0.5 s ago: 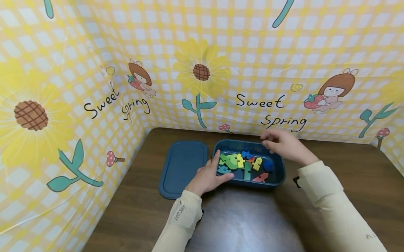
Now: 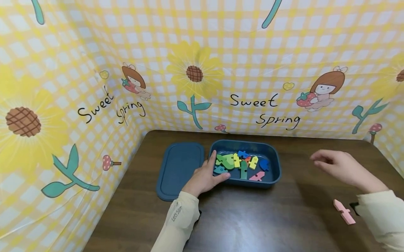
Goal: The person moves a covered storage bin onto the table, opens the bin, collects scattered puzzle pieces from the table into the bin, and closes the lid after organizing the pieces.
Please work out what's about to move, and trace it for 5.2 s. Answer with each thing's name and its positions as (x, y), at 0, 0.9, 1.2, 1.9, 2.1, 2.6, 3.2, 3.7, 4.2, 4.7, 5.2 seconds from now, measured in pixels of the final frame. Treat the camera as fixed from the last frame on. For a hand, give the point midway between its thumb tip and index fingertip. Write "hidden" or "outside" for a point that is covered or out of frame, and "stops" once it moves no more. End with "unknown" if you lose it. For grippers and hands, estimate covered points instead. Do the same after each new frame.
pink fence-shaped puzzle piece: (344, 211) (338, 212) (334, 212) (332, 211) (332, 210) (324, 206) (324, 206) (326, 207) (323, 200) (298, 179) (287, 168)
right hand: (303, 160) (335, 207) (329, 207) (321, 206) (321, 208) (317, 204) (311, 205) (311, 204) (308, 197) (284, 176) (275, 166)

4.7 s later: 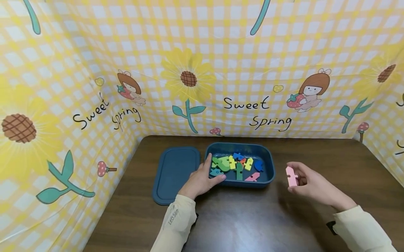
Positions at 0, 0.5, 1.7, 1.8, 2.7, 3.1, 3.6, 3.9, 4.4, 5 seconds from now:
pink fence-shaped puzzle piece: (291, 177) (280, 166) (250, 146) (248, 146) (229, 148) (226, 152) (225, 159) stops
right hand: (278, 175) (269, 166) (238, 145) (236, 145) (218, 148) (216, 153) (216, 156) (218, 150) (243, 152) (258, 160)

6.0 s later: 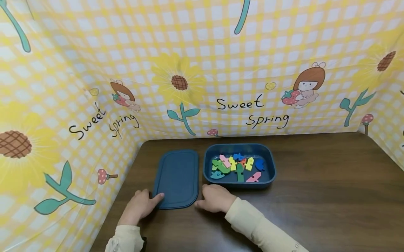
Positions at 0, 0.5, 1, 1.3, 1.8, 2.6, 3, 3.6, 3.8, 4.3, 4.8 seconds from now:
dark blue bin lid: (176, 178) (176, 179) (174, 180) (173, 180) (171, 170) (196, 183) (206, 183) (226, 156) (232, 160) (237, 162) (239, 162)
left hand: (150, 191) (154, 193) (149, 198) (147, 195) (146, 187) (164, 184) (170, 172) (187, 165) (192, 165) (198, 163) (200, 161)
right hand: (192, 197) (186, 195) (186, 188) (185, 186) (186, 177) (216, 156) (232, 162) (252, 156) (257, 157) (262, 160) (264, 162)

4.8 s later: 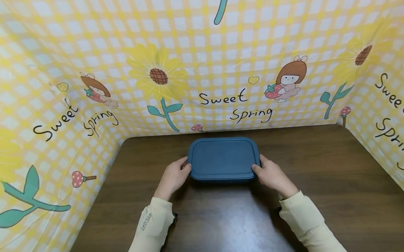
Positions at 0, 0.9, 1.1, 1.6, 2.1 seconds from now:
left hand: (184, 159) (182, 158) (185, 155) (194, 160) (194, 160)
right hand: (248, 158) (248, 159) (245, 155) (234, 156) (233, 156)

